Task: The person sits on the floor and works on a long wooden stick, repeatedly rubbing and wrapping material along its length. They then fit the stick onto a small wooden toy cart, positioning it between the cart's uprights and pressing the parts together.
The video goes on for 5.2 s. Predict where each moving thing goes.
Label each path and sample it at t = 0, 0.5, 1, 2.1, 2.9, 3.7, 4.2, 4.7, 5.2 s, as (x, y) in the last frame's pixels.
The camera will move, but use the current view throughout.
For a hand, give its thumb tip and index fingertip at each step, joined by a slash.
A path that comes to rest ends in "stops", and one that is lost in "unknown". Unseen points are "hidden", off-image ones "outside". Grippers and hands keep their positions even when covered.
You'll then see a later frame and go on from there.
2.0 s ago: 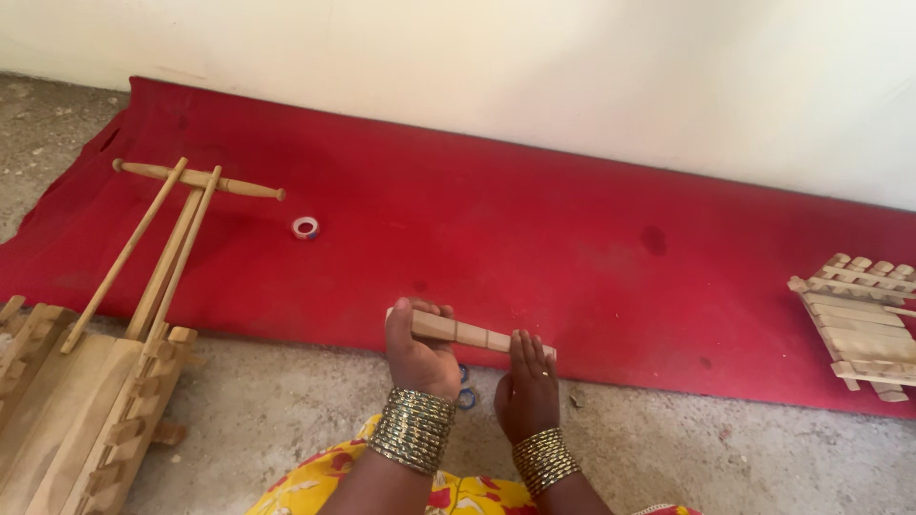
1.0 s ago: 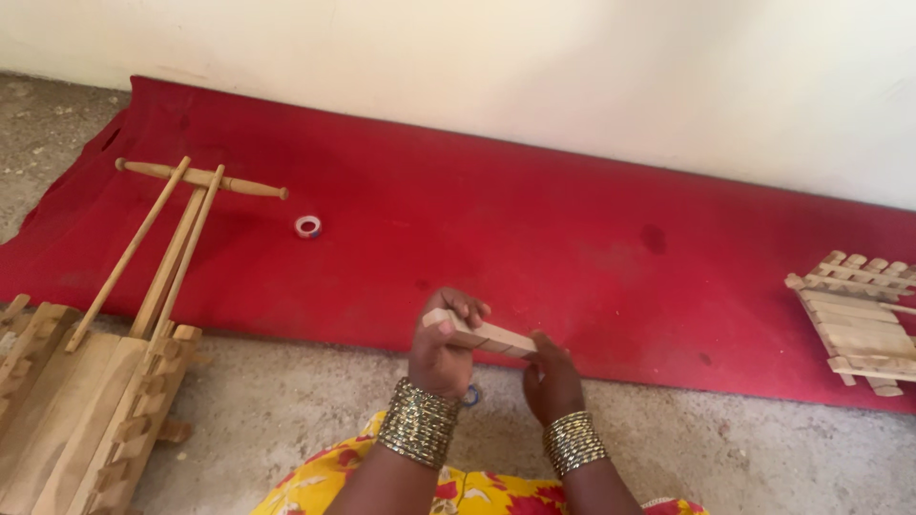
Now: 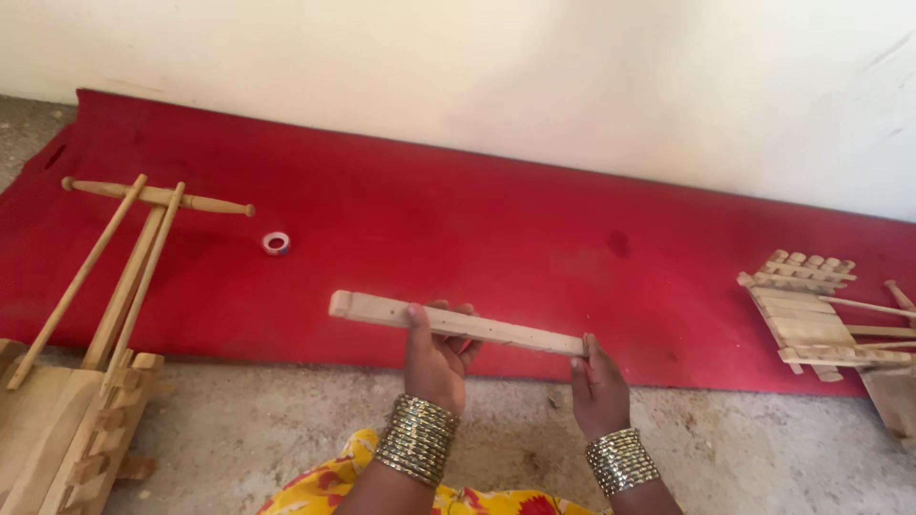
long carved wooden stick: (461, 325) (394, 326) (388, 305) (499, 359) (505, 367) (493, 379) (444, 349) (418, 346) (418, 342)
left hand: (408, 308)/(443, 307) (374, 319)/(416, 316) (409, 323)/(440, 317) (485, 348)/(517, 366) (493, 358)/(514, 377) (493, 376)/(501, 382) (478, 332)/(482, 327) (452, 340)/(436, 325) (452, 342)/(449, 333)
right hand: (565, 357)/(579, 332) (526, 364)/(536, 337) (493, 377)/(507, 358) (521, 377)/(500, 331) (534, 390)/(511, 340) (513, 367)/(521, 327) (524, 347)/(525, 327) (525, 348)/(524, 321) (495, 357)/(486, 337)

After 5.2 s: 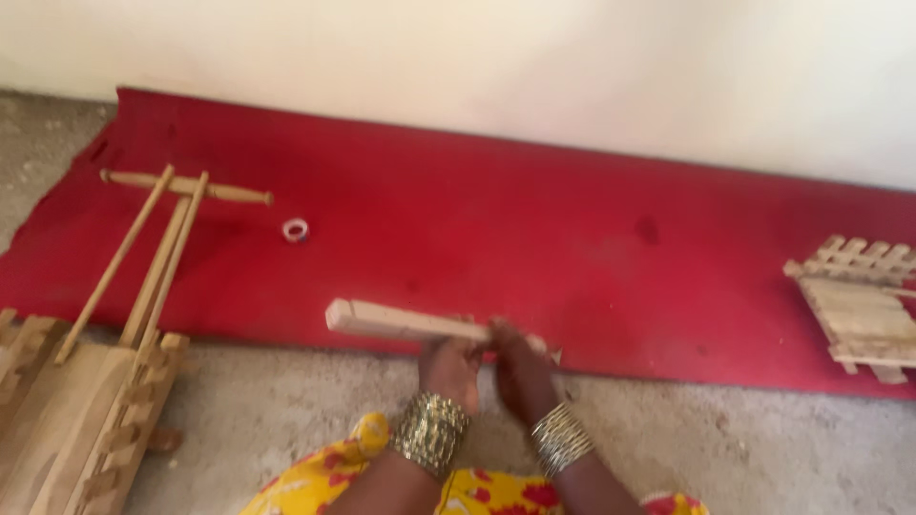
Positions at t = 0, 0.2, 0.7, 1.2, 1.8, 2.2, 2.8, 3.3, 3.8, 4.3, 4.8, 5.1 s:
long carved wooden stick: (437, 329) (441, 329) (449, 332) (453, 331) (458, 330) (448, 335) (433, 338) (462, 330) (486, 334) (456, 290) (431, 284) (439, 276)
small scrap of sandpaper: (554, 355) (553, 354) (561, 356) (557, 341) (538, 349) (521, 346) (516, 350) hidden hidden hidden hidden hidden
left hand: (470, 330)/(467, 321) (464, 314)/(453, 317) (471, 312)/(468, 318) (476, 311)/(476, 316) (470, 310)/(474, 315) (462, 317)/(467, 322) (449, 321)/(448, 321) (464, 306)/(480, 320) (478, 310)/(504, 319) (463, 291)/(477, 289) (434, 298)/(460, 293) (455, 306)/(461, 300)
right hand: (515, 346)/(505, 326) (544, 345)/(557, 331) (556, 343)/(566, 350) (550, 336)/(549, 335) (529, 353)/(523, 345) (523, 352)/(514, 342) (519, 354)/(510, 345) (504, 352)/(508, 322) (514, 356)/(518, 322) (534, 364)/(548, 343) (477, 396)/(478, 384) (483, 384)/(493, 358)

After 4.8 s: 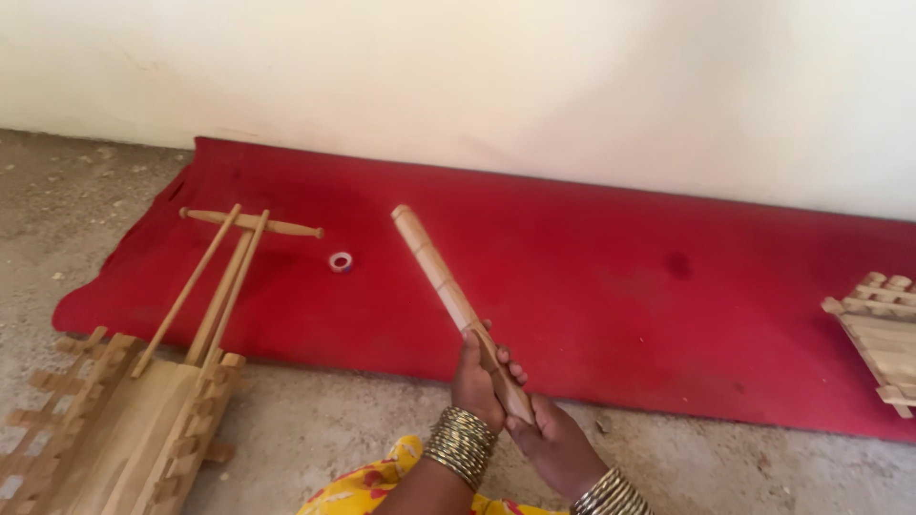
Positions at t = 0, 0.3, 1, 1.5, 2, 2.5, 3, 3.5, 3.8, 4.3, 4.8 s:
long carved wooden stick: (464, 315) (471, 307) (501, 335) (512, 343) (556, 376) (565, 380) (562, 397) (509, 379) (532, 403) (530, 381) (530, 361)
small scrap of sandpaper: hidden hidden (546, 380) (558, 374) (571, 368) (582, 361) hidden hidden hidden (561, 359) hidden
left hand: (466, 328)/(491, 324) (486, 336)/(492, 331) (516, 343)/(518, 342) (496, 352)/(529, 367) (541, 375)/(569, 380) (552, 375)/(571, 382) (551, 388)/(576, 398) (504, 363)/(528, 384) (526, 381)/(543, 400) (510, 367)/(534, 376) (543, 350)/(549, 396)
right hand: (508, 427)/(508, 414) (513, 414)/(523, 388) (548, 394)/(541, 374) (532, 403)/(524, 366) (559, 374)/(563, 365) (584, 373)/(584, 362) (584, 375)/(568, 356) (530, 385)/(521, 370) (554, 377)/(547, 363) (559, 375)/(549, 354) (549, 379)/(547, 347)

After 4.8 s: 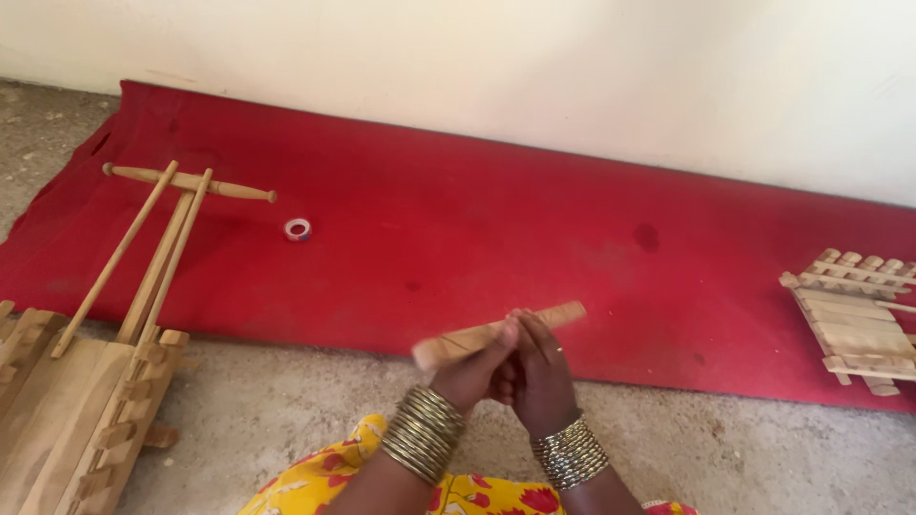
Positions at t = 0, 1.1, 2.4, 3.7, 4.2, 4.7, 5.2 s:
long carved wooden stick: (499, 335) (498, 330) (398, 341) outside (6, 392) (78, 403) (78, 403)
left hand: (513, 324)/(518, 369) (487, 329)/(494, 316) (300, 316)/(319, 320) outside/(104, 511) (125, 484)/(125, 471) (231, 414)/(228, 393) (592, 466)/(610, 435)
right hand: (518, 352)/(517, 320) (527, 341)/(545, 310) (529, 319)/(529, 310) (191, 364)/(192, 355) (111, 420)/(100, 421) (176, 391)/(168, 380) (598, 449)/(592, 431)

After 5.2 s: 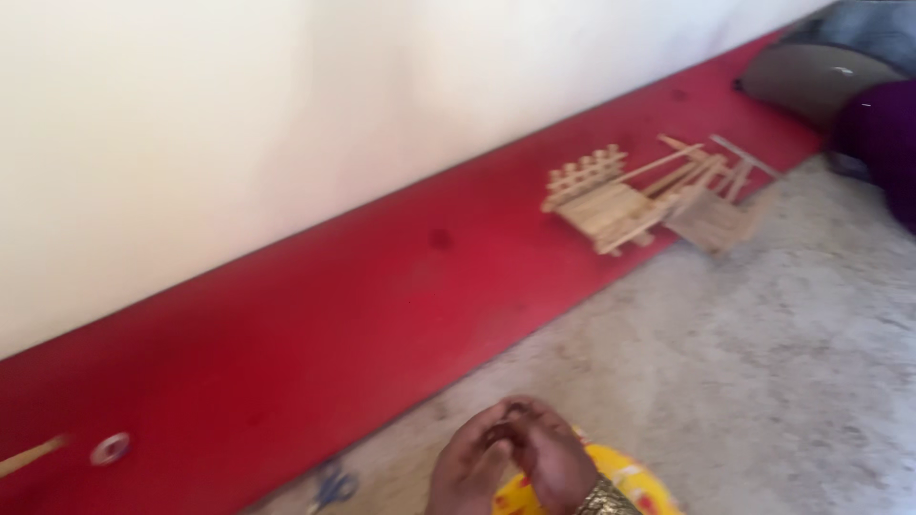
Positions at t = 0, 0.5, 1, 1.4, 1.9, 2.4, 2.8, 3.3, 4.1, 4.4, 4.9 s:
small wooden toy cart with ladder sides: (714, 216) (714, 216) (720, 224) (766, 228) (639, 348) (423, 381) (368, 407) (372, 405) (374, 394) (376, 383) (401, 390)
left hand: (502, 445)/(502, 408) (628, 387)/(611, 364) (636, 411)/(631, 403) (644, 411)/(640, 406) (620, 395)/(587, 356) (410, 419)/(362, 411) (370, 431)/(319, 439) (387, 414)/(336, 440) (372, 409)/(341, 406) (400, 420)/(341, 402) (414, 419)/(377, 394)
right hand: (505, 425)/(495, 413) (684, 307)/(678, 304) (726, 242)/(725, 270) (785, 278)/(775, 282) (700, 403)/(694, 405) (519, 415)/(514, 387) (462, 393)/(454, 386) (483, 350)/(470, 353) (477, 389)/(485, 382) (470, 395)/(477, 381) (495, 383)/(503, 376)

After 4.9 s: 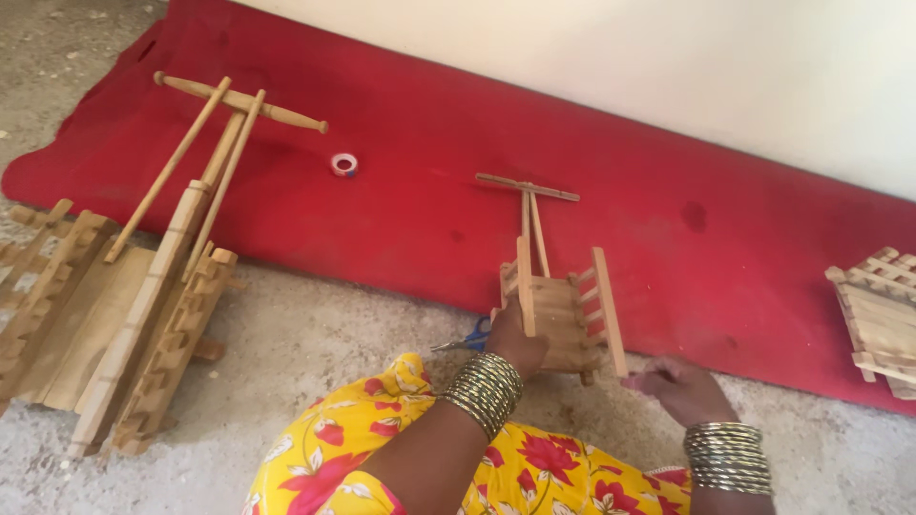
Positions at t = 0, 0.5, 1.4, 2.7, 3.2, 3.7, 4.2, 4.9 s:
left hand: (540, 340)/(521, 294) (538, 338)/(518, 289) (524, 335)/(513, 287) (537, 332)/(517, 293) (534, 319)/(516, 285) (536, 318)/(521, 290) (536, 317)/(522, 286) (528, 319)/(514, 289)
right hand: (620, 373)/(628, 374) (561, 349)/(552, 334) (523, 359)/(530, 310) (528, 343)/(516, 304) (527, 347)/(524, 309) (548, 349)/(540, 336) (544, 338)/(541, 324) (539, 337)/(545, 312)

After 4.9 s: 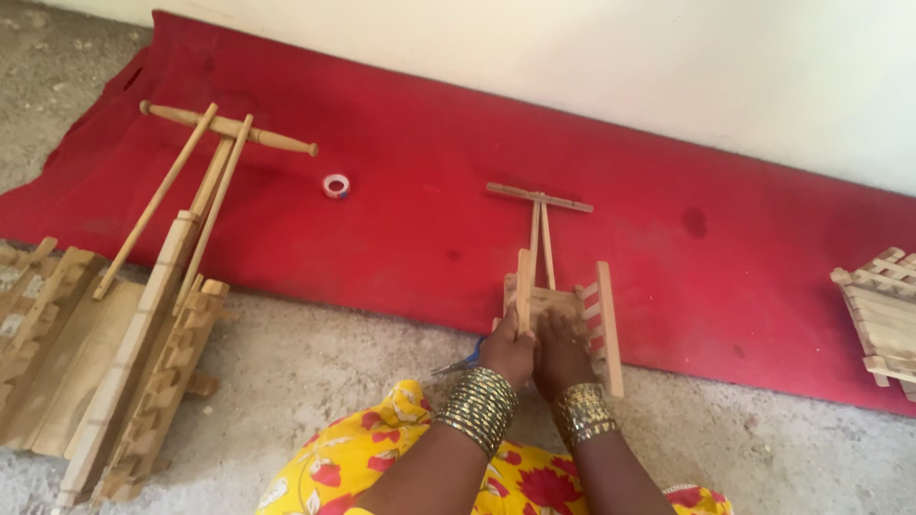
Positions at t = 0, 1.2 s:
right hand: (542, 350)/(547, 324) (535, 347)/(539, 304)

